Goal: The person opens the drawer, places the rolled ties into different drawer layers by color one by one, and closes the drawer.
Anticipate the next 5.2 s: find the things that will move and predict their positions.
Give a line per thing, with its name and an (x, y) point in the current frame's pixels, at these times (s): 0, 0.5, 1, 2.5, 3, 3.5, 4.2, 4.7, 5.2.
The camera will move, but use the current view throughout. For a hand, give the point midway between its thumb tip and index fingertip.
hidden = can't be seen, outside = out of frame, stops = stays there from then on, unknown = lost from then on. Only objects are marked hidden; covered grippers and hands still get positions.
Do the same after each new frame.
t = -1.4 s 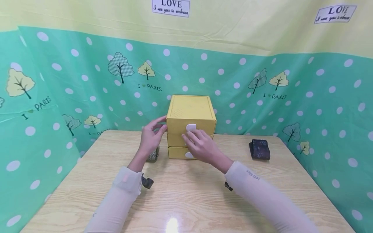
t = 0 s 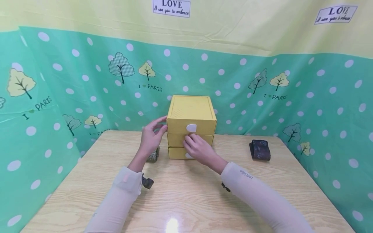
yellow drawer with white tab: (190, 140) (190, 142) (190, 145) (191, 152) (190, 155) (190, 157) (190, 162) (190, 164) (191, 168)
right hand: (185, 142) (185, 143) (184, 146) (185, 154) (185, 156) (185, 159) (184, 164) (183, 166) (183, 170)

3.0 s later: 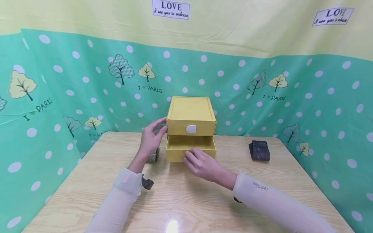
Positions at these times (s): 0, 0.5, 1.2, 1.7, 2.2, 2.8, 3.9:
yellow drawer with white tab: (190, 155) (190, 158) (190, 162) (190, 165) (190, 169) (190, 171) (190, 173)
right hand: (185, 157) (184, 159) (184, 164) (183, 167) (183, 171) (183, 175) (185, 174)

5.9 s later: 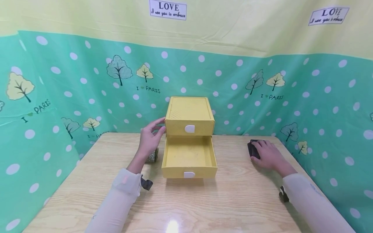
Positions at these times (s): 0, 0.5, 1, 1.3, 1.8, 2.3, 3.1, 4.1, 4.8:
dark floral rolled tie: (256, 149) (255, 148) (255, 147) (255, 146) (255, 139) (246, 134) (229, 132) (209, 138) (194, 145)
right hand: (252, 151) (252, 150) (253, 150) (255, 147) (254, 141) (245, 135) (230, 135) (209, 143) (194, 148)

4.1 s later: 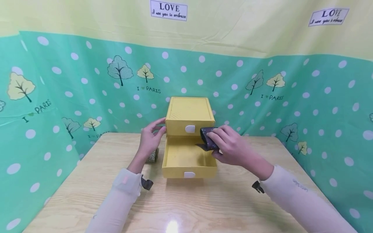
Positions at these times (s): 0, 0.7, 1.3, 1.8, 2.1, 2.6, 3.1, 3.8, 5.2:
dark floral rolled tie: (209, 138) (194, 146) (192, 150) (192, 152) (192, 153) (193, 153) (194, 154) (194, 149) (194, 149)
right hand: (209, 143) (195, 148) (191, 152) (188, 157) (189, 160) (191, 160) (191, 156) (184, 167) (182, 178)

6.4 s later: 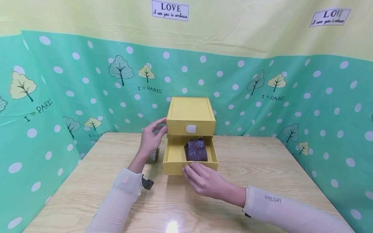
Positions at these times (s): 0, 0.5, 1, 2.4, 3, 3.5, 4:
yellow drawer with white tab: (191, 168) (191, 166) (191, 163) (190, 157) (190, 154) (190, 151) (190, 149)
right hand: (184, 173) (185, 170) (185, 166) (185, 159) (185, 155) (185, 152) (183, 150)

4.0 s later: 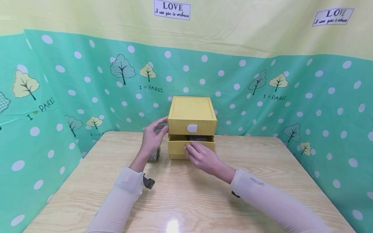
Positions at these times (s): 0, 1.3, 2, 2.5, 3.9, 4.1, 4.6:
right hand: (185, 150) (186, 144) (185, 143) (185, 143) (201, 122) (207, 119) (214, 119)

